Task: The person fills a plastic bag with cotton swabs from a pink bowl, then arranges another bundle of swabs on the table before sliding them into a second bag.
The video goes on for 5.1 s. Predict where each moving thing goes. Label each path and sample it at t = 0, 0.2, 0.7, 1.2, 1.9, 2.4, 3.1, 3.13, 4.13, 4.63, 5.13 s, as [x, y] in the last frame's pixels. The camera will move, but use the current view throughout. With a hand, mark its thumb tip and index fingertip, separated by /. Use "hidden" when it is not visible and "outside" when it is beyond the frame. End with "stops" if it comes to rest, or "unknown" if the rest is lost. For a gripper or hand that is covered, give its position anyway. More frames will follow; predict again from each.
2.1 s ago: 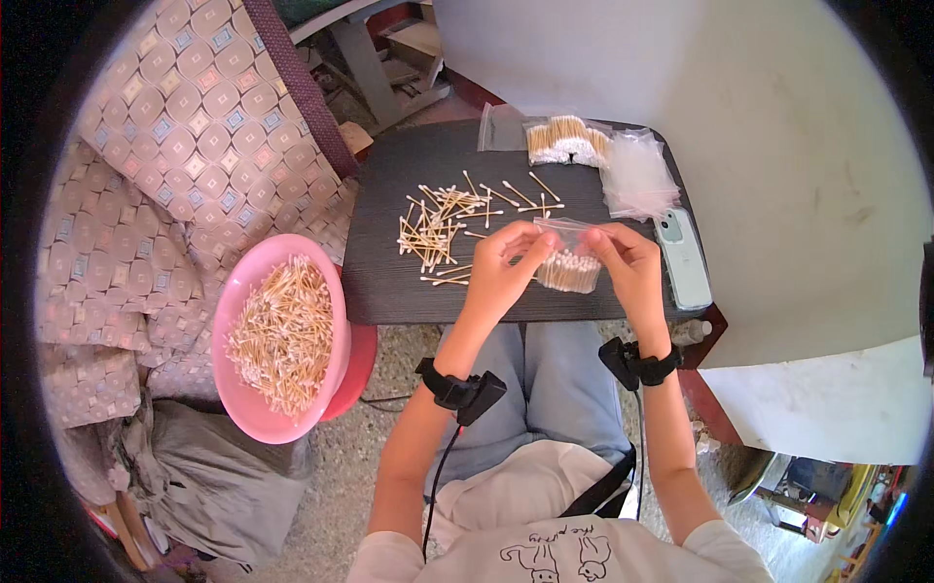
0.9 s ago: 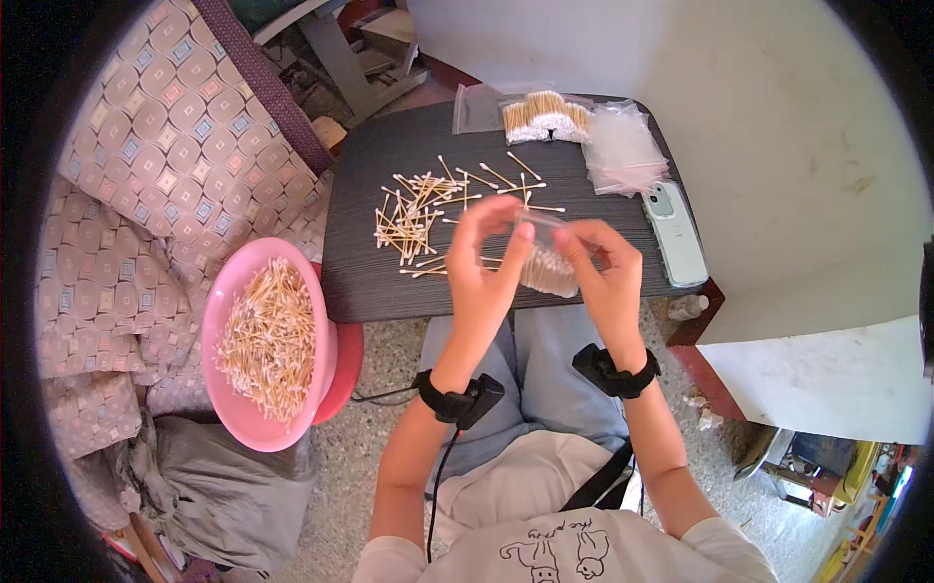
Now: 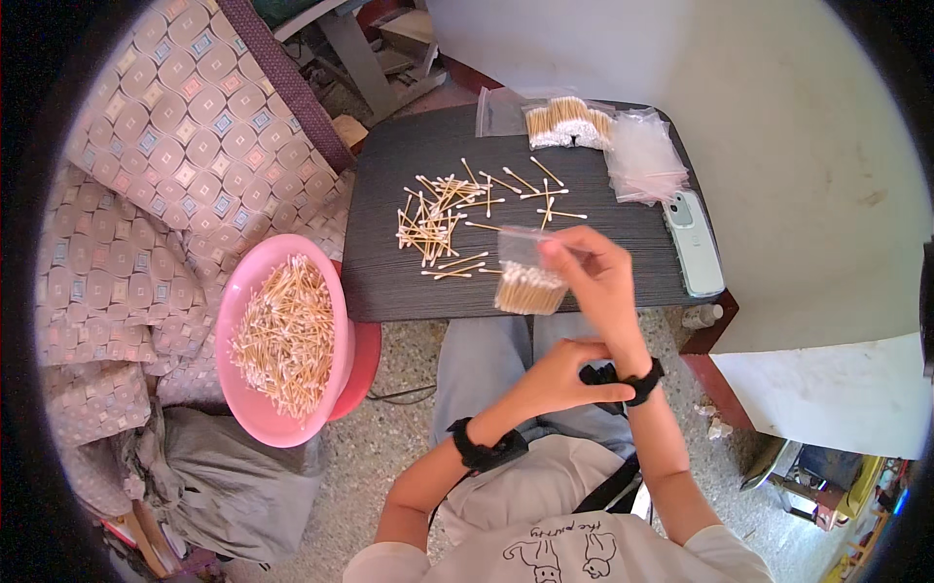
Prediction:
clear zip bag of cotton swabs: [530, 277] [566, 268] [536, 276] [528, 272] [552, 279] [577, 252] [591, 237] [587, 237] [562, 281] [573, 246] [578, 246]
left hand: [622, 394]/[619, 365] [562, 324]/[552, 318] [650, 370]/[662, 355] [674, 333]/[659, 327] [661, 370]/[669, 353] [665, 371]/[651, 347] [651, 404]/[646, 393] [651, 405]/[646, 394] [557, 249]/[560, 243] [561, 222]/[560, 214] [568, 227]/[566, 221]
right hand: [543, 254]/[542, 248] [575, 247]/[571, 242] [544, 263]/[543, 258] [536, 257]/[534, 249] [552, 252]/[550, 248] [580, 224]/[583, 220] [588, 217]/[596, 219] [590, 218]/[598, 219] [567, 253]/[574, 242] [469, 411]/[492, 382] [465, 422]/[485, 399]

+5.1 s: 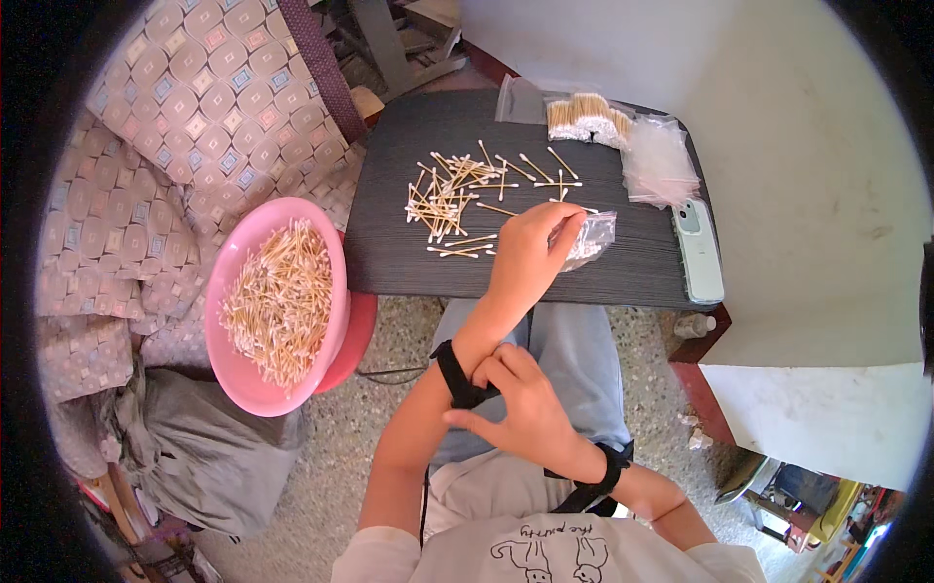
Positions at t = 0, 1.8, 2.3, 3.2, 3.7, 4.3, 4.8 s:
clear zip bag of cotton swabs: [590, 239] [587, 287] [612, 256] [621, 258] [637, 247] stops
pile of loose cotton swabs: [450, 197] [450, 197] [450, 197] [450, 197] [450, 197] [450, 197] [476, 191]
left hand: [582, 219]/[581, 213] [576, 274]/[582, 259] [604, 300]/[614, 280] [612, 279]/[607, 275] [620, 284]/[633, 267] [492, 271]/[450, 185] [482, 246]/[460, 188]
right hand: [460, 404]/[483, 382] [611, 268]/[607, 262] [636, 292]/[635, 276] [632, 297]/[644, 292] [651, 290]/[654, 277] [537, 289]/[553, 215] [499, 253]/[520, 192]

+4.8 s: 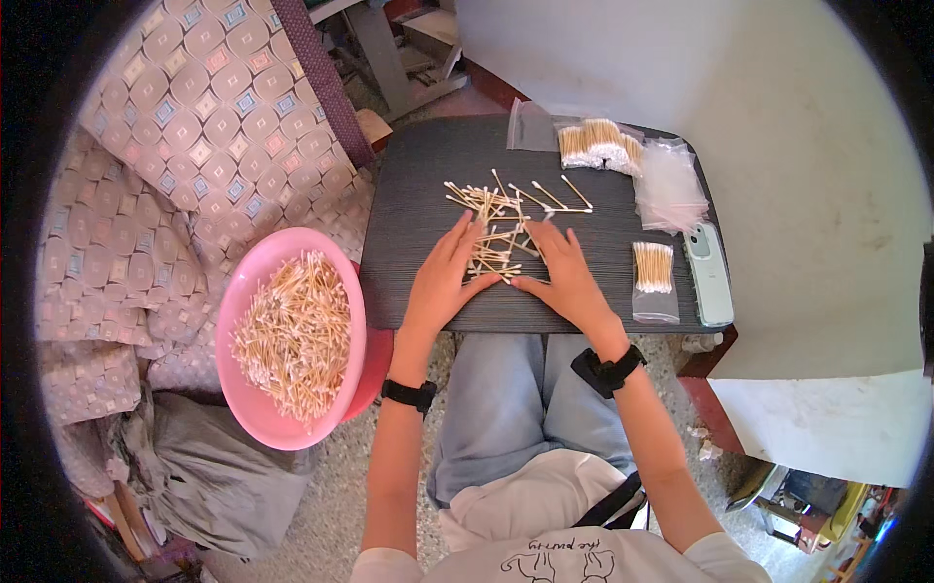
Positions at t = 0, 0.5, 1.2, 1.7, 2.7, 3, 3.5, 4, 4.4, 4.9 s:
bundle of cotton swabs: [493, 248] [494, 250] [494, 255] [490, 248] [548, 211] [543, 208] [554, 203] [527, 207] [506, 208] [464, 211]
left hand: [497, 278]/[474, 220] [497, 275]/[484, 222] [492, 269]/[482, 241] [491, 267]/[480, 225] [519, 243]/[499, 213] [529, 241]/[496, 200] [539, 239]/[540, 229] [536, 216]/[532, 203] [519, 208]/[529, 205] [463, 198]/[480, 202]
right hand: [515, 284]/[533, 223] [506, 268]/[516, 216] [509, 263]/[506, 238] [513, 249]/[510, 238] [551, 226]/[558, 212] [545, 219]/[550, 211] [552, 212]/[561, 204] [527, 234]/[537, 207] [520, 244]/[527, 212] [523, 247]/[526, 210]

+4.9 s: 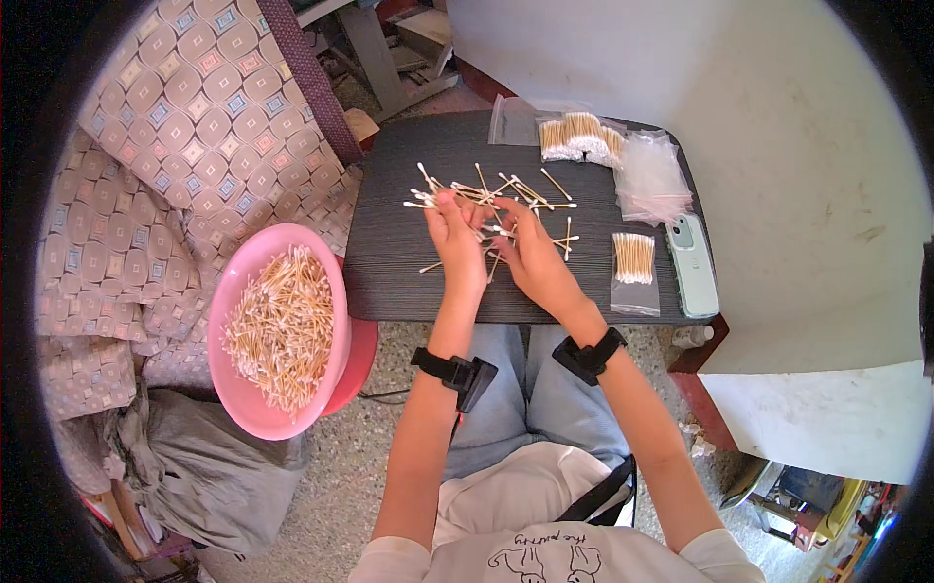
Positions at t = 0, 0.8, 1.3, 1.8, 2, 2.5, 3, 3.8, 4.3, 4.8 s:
bundle of cotton swabs: [444, 204] [494, 224] [513, 227] [500, 245] [503, 247] [450, 247] [506, 320] hidden hidden [539, 367]
left hand: [442, 191]/[459, 196] [502, 222]/[510, 233] [528, 249]/[523, 222] [518, 269]/[520, 245] [523, 266]/[524, 247] [424, 221]/[459, 210] [474, 274]/[520, 248] [515, 295]/[556, 337] [542, 322]/[543, 313] [529, 338]/[541, 356]
right hand: [501, 238]/[504, 202] [554, 189]/[541, 186] [503, 226]/[504, 190] [492, 244]/[484, 226] [494, 247]/[488, 231] [493, 282]/[497, 241] [507, 296]/[488, 265] [530, 324]/[532, 310] [544, 337]/[551, 344] [537, 375]/[548, 360]

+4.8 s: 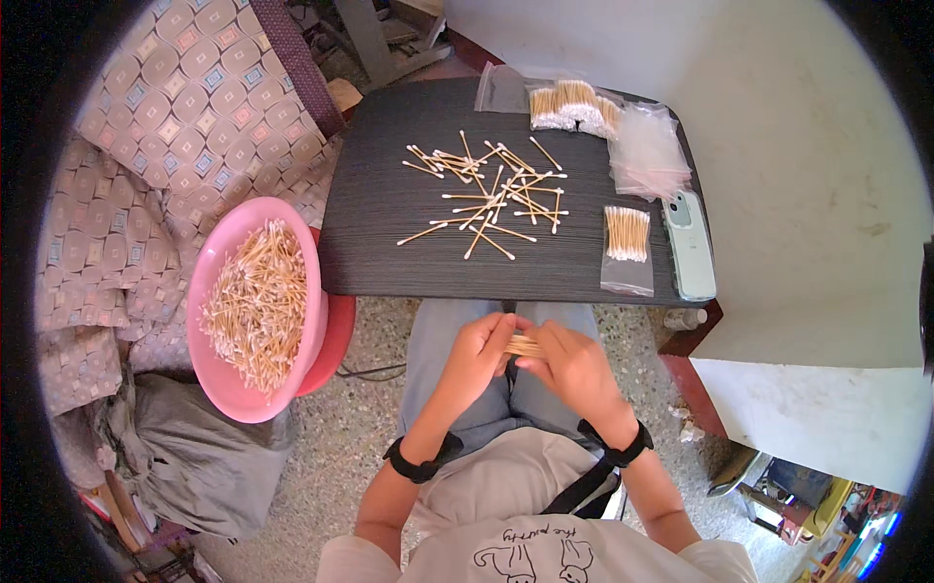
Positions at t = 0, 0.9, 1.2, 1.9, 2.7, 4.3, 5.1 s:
clear zip bag of cotton swabs: [626, 246] [626, 246] [626, 246] [626, 246] [628, 247] [605, 252] [605, 255]
bundle of cotton swabs: [522, 347] hidden hidden [558, 336] [628, 300] hidden hidden
left hand: [512, 315]/[525, 335] [512, 365]/[504, 379] [505, 359]/[497, 375] [540, 325]/[533, 333] [611, 289]/[606, 282] [616, 307]/[618, 300] [609, 309]/[607, 299]
right hand: [520, 355]/[532, 339] [511, 387]/[527, 384] [503, 385]/[521, 380] [569, 359]/[580, 358] [636, 309]/[625, 329] [630, 306]/[634, 289] [625, 291]/[634, 284]

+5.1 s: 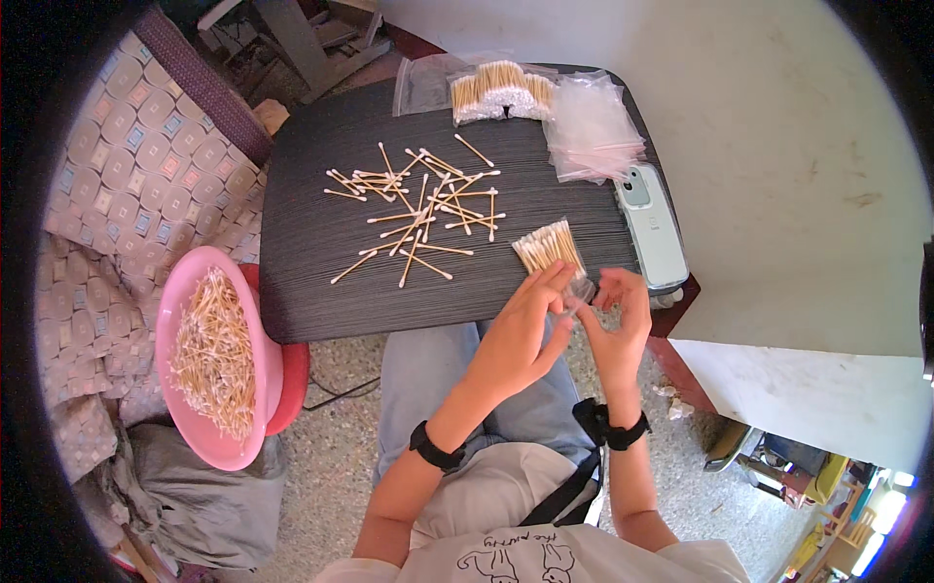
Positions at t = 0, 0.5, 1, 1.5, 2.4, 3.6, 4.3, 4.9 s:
clear zip bag of cotton swabs: [552, 258] [553, 254] [558, 257] [554, 250] [558, 245] [565, 240] [559, 246] [559, 246]
left hand: [562, 317]/[558, 308] [559, 305]/[570, 275] [563, 294]/[575, 270] [566, 283]/[581, 257] [567, 279]/[581, 254] [462, 273]/[405, 209] [447, 264]/[384, 202] [426, 253]/[405, 220]
right hand: [581, 294]/[590, 285] [587, 312]/[591, 302] [578, 289]/[587, 286] [581, 276]/[586, 271] [585, 271]/[592, 268] [607, 251]/[606, 231] [541, 265]/[537, 224] [446, 219]/[461, 178]

